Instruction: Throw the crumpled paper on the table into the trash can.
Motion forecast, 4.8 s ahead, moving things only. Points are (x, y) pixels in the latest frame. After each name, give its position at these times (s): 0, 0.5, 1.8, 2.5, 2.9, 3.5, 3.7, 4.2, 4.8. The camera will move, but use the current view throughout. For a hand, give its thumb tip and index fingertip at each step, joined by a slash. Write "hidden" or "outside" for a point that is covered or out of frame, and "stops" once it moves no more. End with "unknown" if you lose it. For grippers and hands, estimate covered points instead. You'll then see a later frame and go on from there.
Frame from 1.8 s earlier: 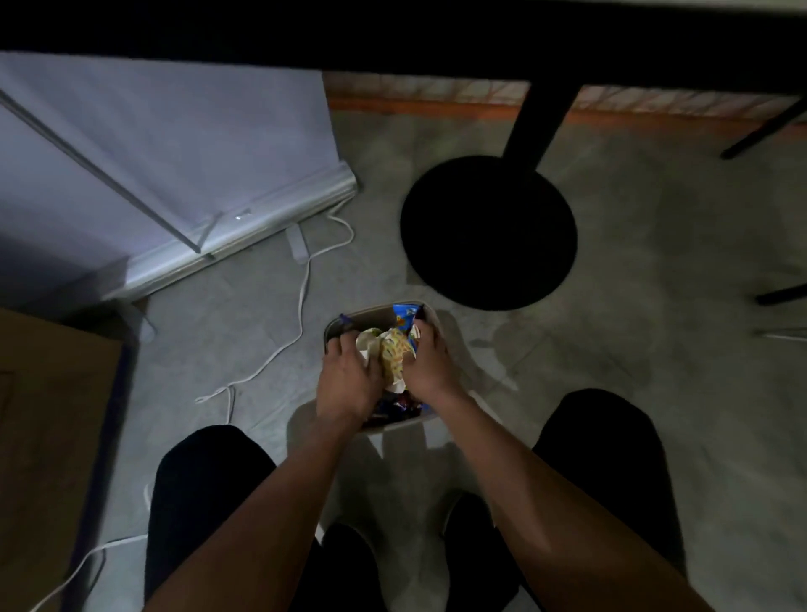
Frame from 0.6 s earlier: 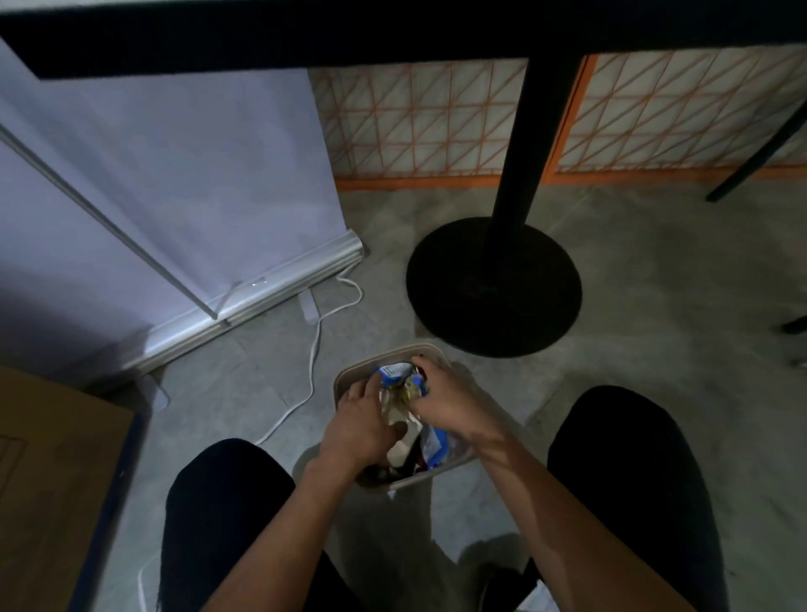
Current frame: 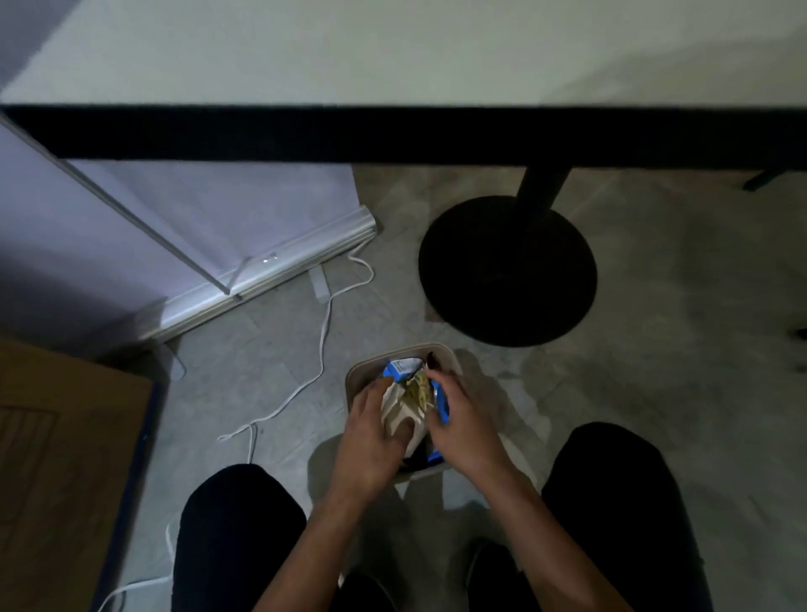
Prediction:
left hand: (407, 424)/(390, 379) (397, 434)/(373, 370) unknown
right hand: (428, 409)/(425, 368) (472, 439)/(470, 378) unknown

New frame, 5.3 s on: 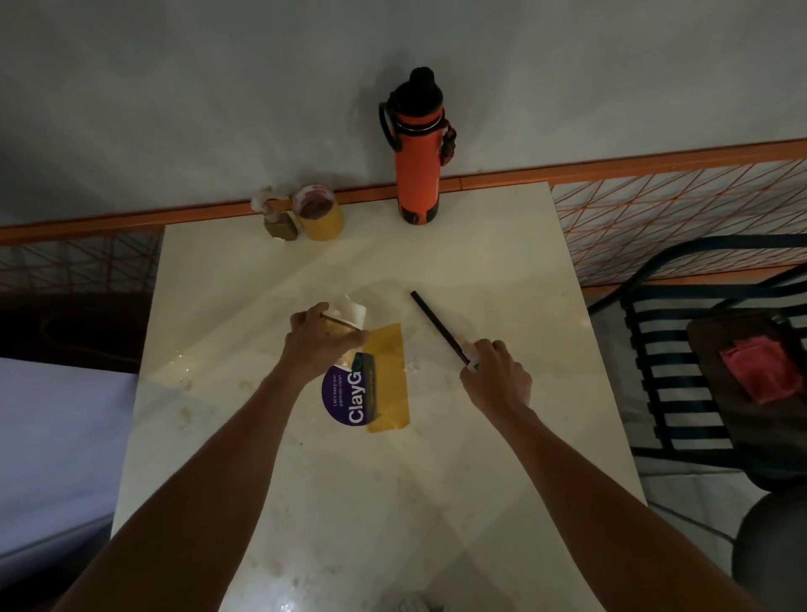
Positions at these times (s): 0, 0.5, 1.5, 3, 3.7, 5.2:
patterned paper cup: (338, 336) (349, 340) (336, 437) (351, 419) (318, 472) outside
crumpled white paper: (347, 313) (352, 310) (329, 397) (348, 373) (314, 421) outside
small clear bottle with green label: (470, 357) (473, 357) (475, 421) (413, 358) (456, 421) outside
black straw: (445, 333) (446, 340) (456, 395) (394, 351) (434, 400) outside
left hand: (370, 336)/(328, 308) (378, 342)/(343, 295) (361, 444)/(348, 416) (369, 413)/(346, 383) (335, 477)/(327, 432) outside
right hand: (473, 365)/(476, 349) (471, 369)/(481, 357) (458, 441)/(470, 429) (412, 365)/(420, 360) (437, 440)/(447, 434) outside

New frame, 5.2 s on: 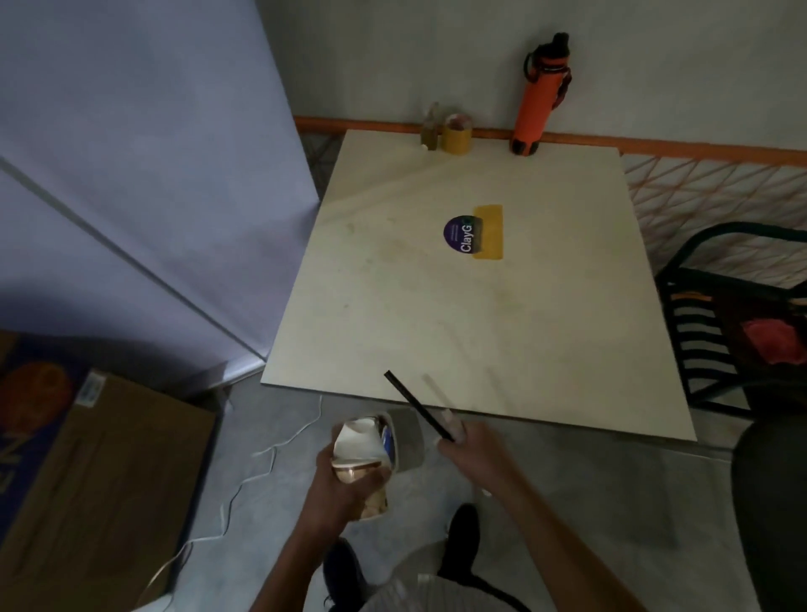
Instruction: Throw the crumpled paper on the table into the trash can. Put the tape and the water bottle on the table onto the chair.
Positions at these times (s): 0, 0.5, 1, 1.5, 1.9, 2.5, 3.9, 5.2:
patterned paper cup: (363, 486) (274, 535) (318, 488) (352, 457) (360, 455) (358, 458) (347, 469) (347, 469)
crumpled white paper: (359, 440) (284, 489) (320, 456) (351, 436) (362, 435) (358, 432) (353, 439) (353, 439)
small clear bottle with green label: (454, 427) (366, 492) (375, 466) (380, 441) (379, 439) (376, 437) (371, 468) (371, 468)
black straw: (426, 414) (339, 479) (356, 452) (368, 431) (373, 426) (363, 431) (362, 439) (362, 439)
left hand: (387, 477)/(367, 450) (291, 528)/(278, 494) (332, 482)/(318, 462) (368, 456)/(342, 432) (370, 459)/(353, 426) (372, 465)/(353, 425) (327, 472)/(316, 439) (321, 473)/(320, 440)
right hand: (440, 444)/(448, 454) (330, 508)/(348, 516) (348, 472)/(356, 483) (367, 447)/(368, 452) (362, 442)/(372, 439) (363, 443)/(374, 427) (348, 440)/(346, 437) (357, 472)/(359, 454)

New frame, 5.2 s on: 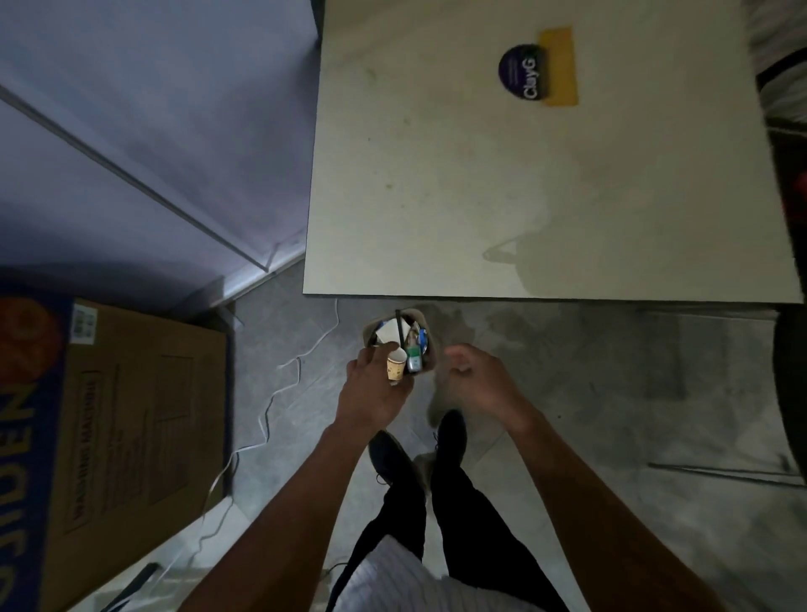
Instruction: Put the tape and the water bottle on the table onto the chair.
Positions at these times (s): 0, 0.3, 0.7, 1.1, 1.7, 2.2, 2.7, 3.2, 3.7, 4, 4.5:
left hand: (409, 378)/(396, 344) (423, 379)/(411, 337) (489, 329)/(479, 269) (611, 221)/(595, 150) outside outside outside outside outside outside outside
right hand: (449, 373)/(444, 354) (478, 368)/(476, 337) (567, 321)/(575, 282) (692, 223)/(703, 175) outside outside outside outside outside outside outside

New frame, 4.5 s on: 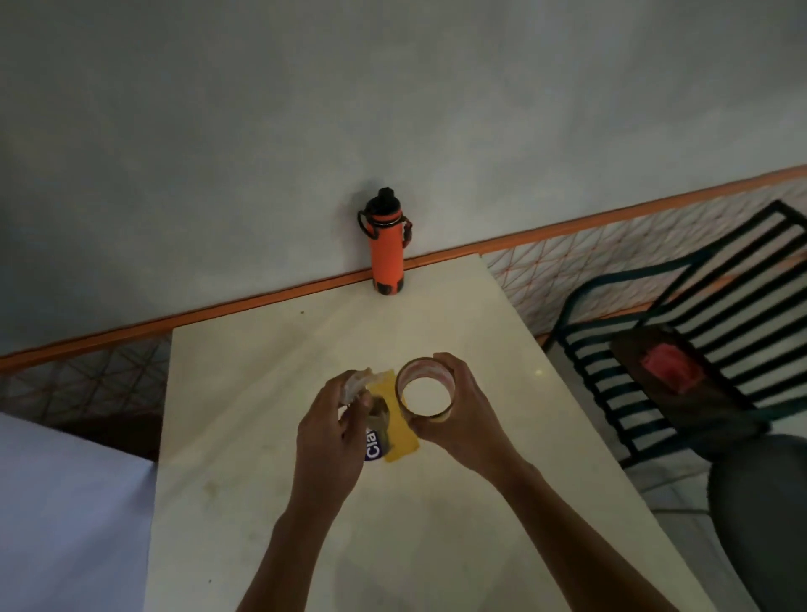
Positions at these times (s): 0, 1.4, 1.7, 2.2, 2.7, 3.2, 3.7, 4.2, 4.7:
small spray bottle: (366, 397) outside outside outside outside outside outside outside outside
roll of yellow tape: (425, 390) outside outside outside outside outside outside outside outside
left hand: (364, 393)/(360, 374) outside outside outside outside outside outside outside outside
right hand: (409, 426)/(432, 360) outside outside outside outside outside outside outside outside

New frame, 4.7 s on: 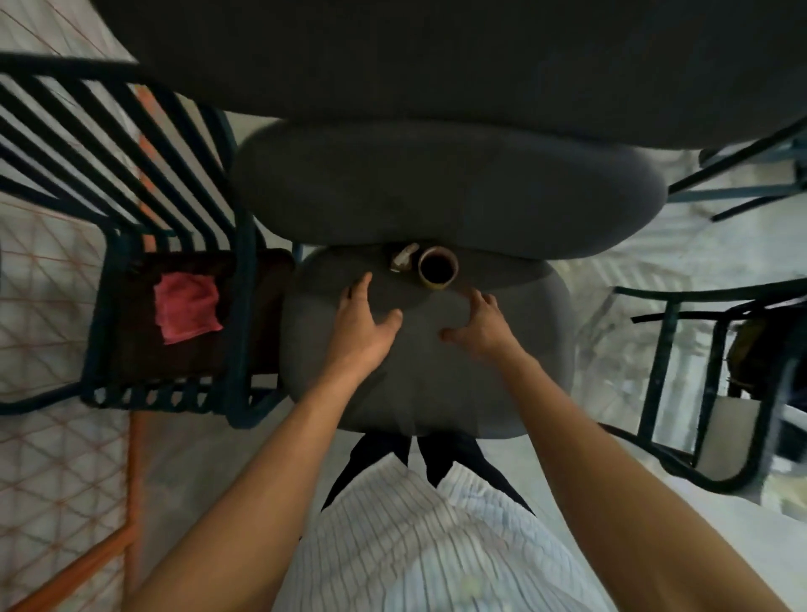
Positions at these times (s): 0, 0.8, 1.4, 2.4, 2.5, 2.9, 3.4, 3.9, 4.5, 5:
left hand: (399, 306)/(365, 268) (270, 469)/(210, 436) outside outside outside outside outside outside outside unknown
right hand: (440, 333)/(465, 286) (361, 428)/(351, 358) outside outside outside outside outside outside outside outside

